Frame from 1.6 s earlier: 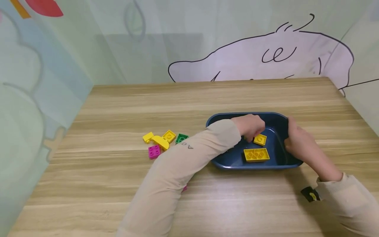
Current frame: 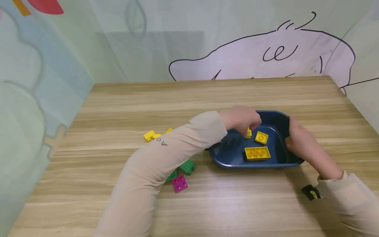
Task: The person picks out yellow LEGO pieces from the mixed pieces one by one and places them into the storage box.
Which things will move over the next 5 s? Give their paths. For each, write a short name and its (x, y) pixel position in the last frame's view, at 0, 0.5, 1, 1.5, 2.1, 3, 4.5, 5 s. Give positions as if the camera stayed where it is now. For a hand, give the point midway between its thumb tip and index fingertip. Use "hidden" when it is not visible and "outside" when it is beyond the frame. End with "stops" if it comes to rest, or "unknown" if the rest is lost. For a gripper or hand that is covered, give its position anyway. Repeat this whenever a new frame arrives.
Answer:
small yellow brick: (149, 136) (149, 136) (149, 136) (149, 136) (149, 136) (151, 134) (165, 123) (187, 118)
left hand: (241, 133) (221, 120) (188, 118) (163, 122) (149, 130) (148, 137) (159, 126) (180, 122)

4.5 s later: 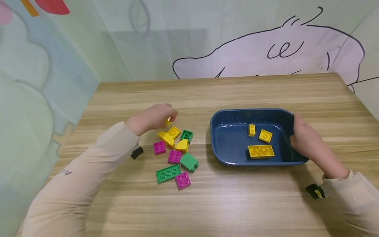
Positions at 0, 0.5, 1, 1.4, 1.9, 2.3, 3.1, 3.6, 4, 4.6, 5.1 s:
small yellow brick: (168, 121) (190, 116) (207, 115) (222, 112) (238, 116) (244, 121) (245, 128) (246, 132) (249, 133) hidden hidden
left hand: (162, 123) (184, 120) (199, 118) (214, 117) (229, 119) (235, 122) (236, 131) (237, 133) (239, 133) stops

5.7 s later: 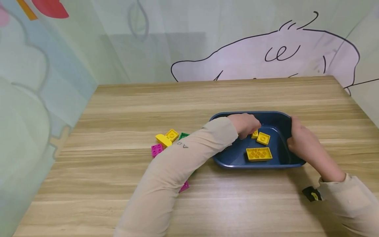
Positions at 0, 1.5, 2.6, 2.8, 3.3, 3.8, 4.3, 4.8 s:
left hand: (239, 135) (241, 135) (181, 121) (174, 126) (169, 134) (171, 136) stops

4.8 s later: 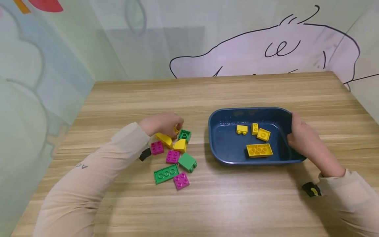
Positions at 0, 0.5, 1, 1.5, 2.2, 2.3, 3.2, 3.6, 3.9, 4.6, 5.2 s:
square yellow plate: (176, 130) (176, 130) (175, 129) (175, 130) (176, 130) (176, 129) (182, 121) (188, 117) (197, 116) (215, 119) (227, 124)
left hand: (172, 135) (171, 135) (171, 133) (171, 133) (171, 133) (171, 132) (175, 125) (182, 120) (190, 120) (210, 119) (227, 126)

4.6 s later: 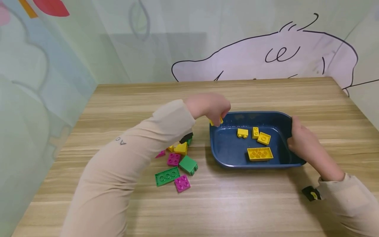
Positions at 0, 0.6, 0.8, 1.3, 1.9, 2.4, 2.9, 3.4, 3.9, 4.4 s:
square yellow plate: (216, 122) (229, 128) (232, 130) (239, 134) (242, 143) (241, 147) (240, 148) (242, 146) stops
left hand: (212, 122) (228, 129) (232, 131) (240, 137) (241, 145) (239, 147) (238, 148) (241, 146) (234, 142) (212, 132)

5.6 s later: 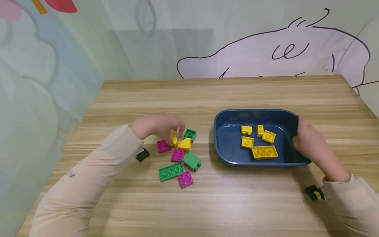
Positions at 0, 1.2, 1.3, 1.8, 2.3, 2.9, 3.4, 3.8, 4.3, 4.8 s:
long curved yellow brick: (174, 138) (176, 138) (175, 136) (178, 131) (188, 127) (207, 125) (222, 124) (234, 127) (237, 135) (238, 136)
left hand: (170, 140) (169, 139) (168, 137) (170, 131) (180, 126) (199, 123) (214, 123) (225, 126) (229, 133) (230, 134)

